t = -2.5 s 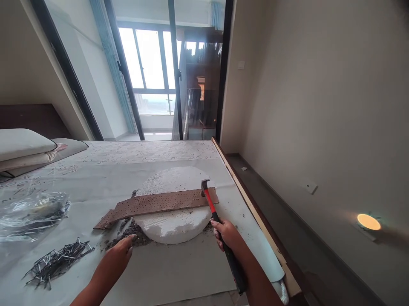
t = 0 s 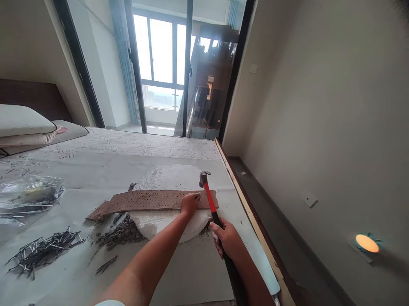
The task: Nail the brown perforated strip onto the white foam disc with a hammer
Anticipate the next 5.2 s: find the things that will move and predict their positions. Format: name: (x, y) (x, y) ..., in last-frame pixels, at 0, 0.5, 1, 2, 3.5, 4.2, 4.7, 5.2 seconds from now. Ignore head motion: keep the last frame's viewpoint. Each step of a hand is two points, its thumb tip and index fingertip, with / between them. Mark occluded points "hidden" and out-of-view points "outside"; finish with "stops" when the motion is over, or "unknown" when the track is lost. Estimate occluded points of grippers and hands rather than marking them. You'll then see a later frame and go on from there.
red and black claw hammer: (215, 216) (211, 219) (214, 216) (213, 220) (212, 225) (214, 222) stops
steel nail: hidden hidden hidden hidden hidden (115, 257) (135, 240) (173, 211)
left hand: (201, 195)/(201, 199) (199, 196)/(200, 200) (200, 196)/(201, 200) (199, 200)/(201, 205) (102, 278)/(113, 269) (102, 266)/(107, 272) (130, 245)/(134, 245) (177, 211)/(174, 217)
right hand: (209, 221)/(206, 221) (206, 224)/(206, 225) (209, 222)/(207, 222) (207, 223)/(207, 225) (207, 227)/(209, 232) (207, 225)/(210, 230) (207, 226)/(209, 229) (208, 224)/(207, 226)

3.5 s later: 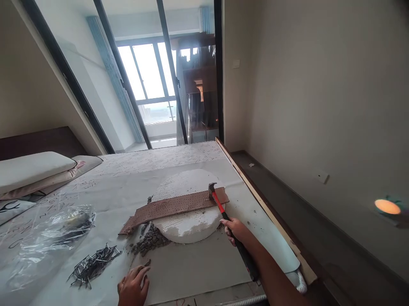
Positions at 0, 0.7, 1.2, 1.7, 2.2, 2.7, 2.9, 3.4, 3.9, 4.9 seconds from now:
red and black claw hammer: (225, 217) (226, 214) (225, 213) (224, 213) (224, 210) (225, 210) (228, 210) (227, 208) (227, 209) (224, 210)
steel nail: hidden (149, 260) (162, 242) (188, 212) (206, 192) (204, 193) (208, 194) stops
left hand: (144, 277)/(150, 269) (141, 268)/(146, 273) (160, 246)/(163, 246) (192, 211)/(191, 216) (209, 190)/(207, 192) (208, 191)/(207, 194) (210, 191)/(210, 195) (213, 191)/(214, 195) unknown
right hand: (220, 220)/(223, 224) (220, 217)/(224, 222) (220, 218)/(222, 221) (220, 217)/(220, 218) stops

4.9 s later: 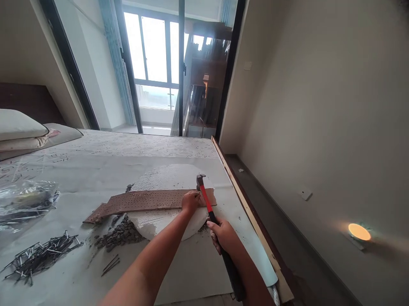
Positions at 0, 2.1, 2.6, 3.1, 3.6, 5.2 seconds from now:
steel nail: hidden hidden hidden hidden (114, 261) (200, 195)

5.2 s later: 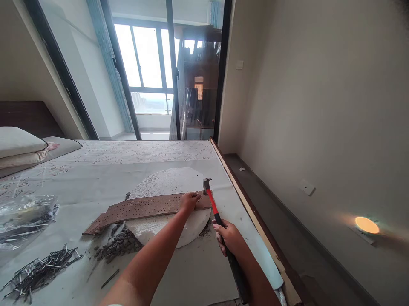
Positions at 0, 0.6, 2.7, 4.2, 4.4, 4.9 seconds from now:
left hand: (201, 195)/(200, 199) (201, 196)/(202, 200) (201, 199)/(202, 203) (178, 247)/(181, 250) (123, 285)/(130, 279) (102, 284)/(110, 290)

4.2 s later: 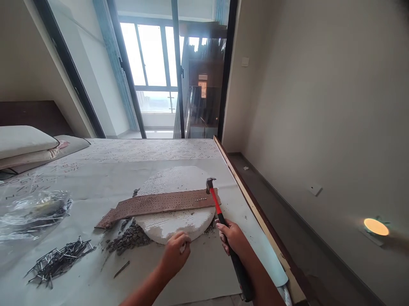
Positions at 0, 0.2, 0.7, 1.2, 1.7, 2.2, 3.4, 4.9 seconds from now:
steel nail: hidden hidden (124, 265) (133, 252) (198, 195) hidden hidden (205, 197)
left hand: (185, 241)/(188, 244) (134, 274)/(140, 269) (115, 272)/(122, 278) (133, 258)/(135, 261) (200, 195)/(201, 200) unknown

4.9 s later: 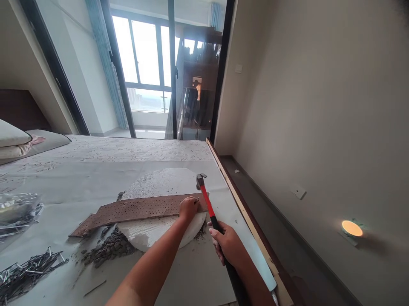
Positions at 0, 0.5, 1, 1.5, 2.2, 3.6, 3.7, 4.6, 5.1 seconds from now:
steel nail: (95, 288) (95, 288) (95, 288) (95, 288) (99, 284) (198, 198) stops
left hand: (198, 201)/(199, 207) (195, 200)/(198, 201) (188, 195)/(192, 196) (159, 275)/(168, 279) (97, 286)/(103, 290) (201, 196)/(201, 199) unknown

